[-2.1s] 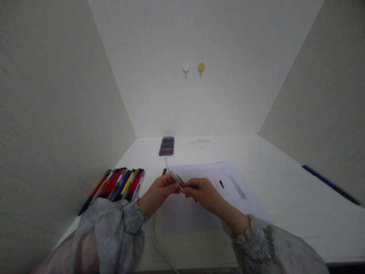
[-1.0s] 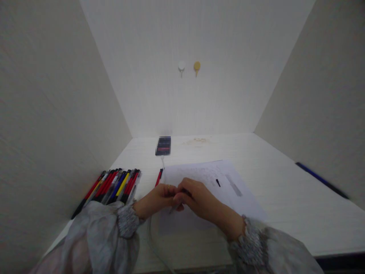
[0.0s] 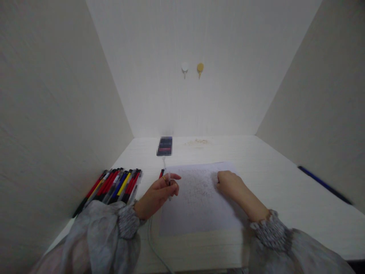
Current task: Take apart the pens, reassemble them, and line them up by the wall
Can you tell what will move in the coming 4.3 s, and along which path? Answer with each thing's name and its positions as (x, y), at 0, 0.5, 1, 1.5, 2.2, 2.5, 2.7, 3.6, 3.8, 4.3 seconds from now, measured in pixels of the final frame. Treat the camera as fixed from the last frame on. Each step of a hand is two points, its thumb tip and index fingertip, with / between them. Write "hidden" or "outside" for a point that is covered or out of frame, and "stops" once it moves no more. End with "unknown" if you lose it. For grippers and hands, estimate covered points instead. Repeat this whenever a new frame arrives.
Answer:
clear upper pen barrel: (235, 187) (235, 187) (235, 187) (235, 187) (235, 187) (235, 187) (235, 187) (235, 187) (226, 187) (204, 185)
small black pen plunger: (204, 186) (188, 186) (182, 186) (181, 187) (182, 188) (182, 189) (182, 188) (181, 187) stops
left hand: (176, 185)/(179, 179) (181, 188)/(181, 188) (178, 186)/(177, 187) (178, 186)/(176, 184) (179, 188)/(178, 186) (180, 190)/(179, 188) (180, 190)/(179, 189) (178, 187)/(176, 186) stops
right hand: (222, 182)/(220, 181) (190, 188)/(187, 188) (194, 180)/(194, 178) unknown

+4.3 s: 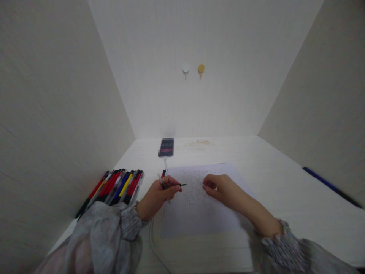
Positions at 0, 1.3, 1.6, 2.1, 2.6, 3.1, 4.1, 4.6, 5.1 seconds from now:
clear pen with grey grip: (164, 187) (170, 188) (169, 185) (175, 188) (178, 189) (182, 188) (183, 185) (183, 186) (182, 188)
clear upper pen barrel: (206, 186) (197, 174) (197, 181) (190, 187) (193, 188) (194, 187) (194, 184) (193, 185) (192, 187)
left hand: (180, 187)/(178, 186) (174, 181)/(174, 183) (177, 187)/(176, 186) (179, 191)/(181, 186) (178, 191)/(180, 187) (178, 192)/(174, 179) (178, 190)/(173, 180) (178, 191)/(173, 181) (180, 192)/(174, 184)
right hand: (207, 186)/(206, 188) (197, 178)/(196, 176) (194, 183)/(191, 180) (191, 189)/(187, 187) (192, 190)/(190, 188) (193, 191)/(192, 185) (193, 189)/(192, 179) (192, 187)/(194, 189) (195, 181)/(198, 194)

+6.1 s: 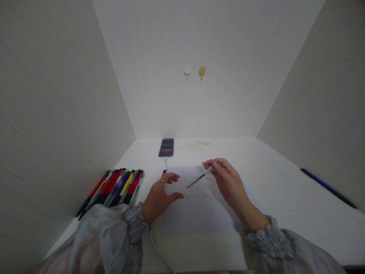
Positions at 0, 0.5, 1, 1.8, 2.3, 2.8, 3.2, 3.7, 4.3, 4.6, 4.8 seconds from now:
clear pen with grey grip: (203, 175) (229, 180) (229, 181) (220, 172) (194, 186) (195, 187) (198, 187) (230, 168) (309, 170) (335, 182) (348, 177)
left hand: (183, 195)/(178, 177) (178, 187)/(177, 178) (177, 186)/(178, 180) (179, 198)/(183, 194) stops
right hand: (214, 165)/(213, 164) (243, 160)/(238, 161) (244, 162)/(239, 163) (214, 166)/(214, 169) (188, 187)/(186, 187) (190, 187)/(188, 190) (192, 186)/(191, 189) (224, 160)/(217, 162) (346, 161)/(303, 163) (325, 168)/(327, 174) (341, 177)/(339, 177)

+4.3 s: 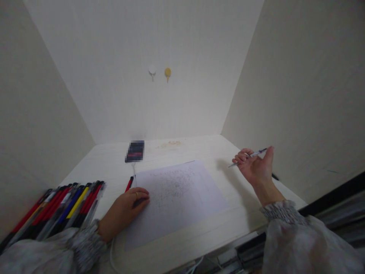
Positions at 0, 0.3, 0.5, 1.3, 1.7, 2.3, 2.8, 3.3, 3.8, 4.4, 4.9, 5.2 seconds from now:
clear pen with grey grip: (249, 157) (266, 164) (273, 159) (260, 168) (257, 167) stops
red pen barrel: (129, 184) (129, 184) (129, 184) (129, 184) (127, 188) (141, 183) (161, 180) (161, 179) (157, 183) (161, 183) stops
black pen grip section: hidden hidden hidden (117, 217) (117, 217) (125, 219) (139, 194) (141, 182) (136, 183) (142, 184) stops
left hand: (147, 200)/(151, 199) (148, 200)/(151, 198) (149, 202)/(151, 197) (135, 186)/(133, 183) (126, 189)/(123, 184) (141, 184)/(135, 176) (137, 181)/(143, 188) (136, 181)/(136, 185) (131, 179)/(133, 183) (136, 181)/(136, 183) stops
right hand: (268, 147)/(245, 152) (260, 154)/(261, 159) (269, 159)/(269, 160) (261, 167)/(262, 167) (255, 165)/(256, 171) (175, 168)/(172, 173) (170, 165)/(171, 174) (172, 174)/(170, 178) (168, 189)/(157, 189) (171, 178)/(172, 186) (172, 182)/(174, 182) (172, 177)/(172, 188)

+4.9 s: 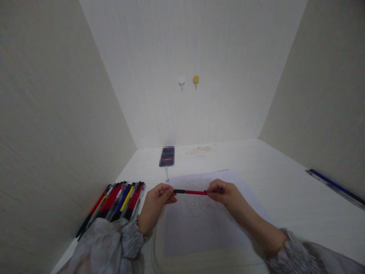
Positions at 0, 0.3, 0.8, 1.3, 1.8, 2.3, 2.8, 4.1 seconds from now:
red pen barrel: (197, 193) (198, 194) (199, 194) (207, 196) (231, 189) (229, 189) (233, 195) (239, 202)
black pen grip section: (179, 191) (179, 191) (179, 192) (179, 191) (179, 193) (180, 194) (181, 197) (182, 207)
thin black ink refill: hidden hidden hidden (191, 193) (192, 195) (193, 197) (195, 202) (197, 209)
left hand: (173, 189)/(173, 190) (173, 188)/(173, 190) (175, 189)/(174, 191) (173, 189)/(174, 190) (174, 190)/(174, 191) (175, 190)/(174, 192) (177, 191)/(176, 194) (179, 194)/(181, 192)
right hand: (207, 193)/(209, 193) (207, 188)/(207, 200) (207, 195)/(210, 199) (213, 193)/(213, 199) (234, 187)/(232, 187) (235, 190)/(230, 190) (240, 195)/(239, 197) (205, 218)/(205, 228)

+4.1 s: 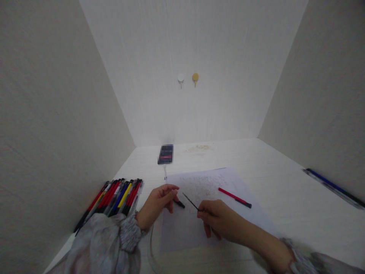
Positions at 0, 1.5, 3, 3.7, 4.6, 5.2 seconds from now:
red pen barrel: (235, 198) (235, 198) (235, 198) (227, 193) hidden hidden
thin black ink refill: (194, 205) (198, 195) (201, 198) (206, 203) stops
left hand: (177, 191)/(179, 189) (180, 199)/(179, 201) (182, 215)/(184, 209) (183, 216)/(185, 211) (184, 215)/(187, 211) (183, 209)/(186, 208)
right hand: (201, 214)/(201, 224) (194, 203)/(195, 205) (208, 200)/(211, 202) (226, 190)/(230, 188) (211, 181)/(210, 182) (221, 185)/(220, 188)

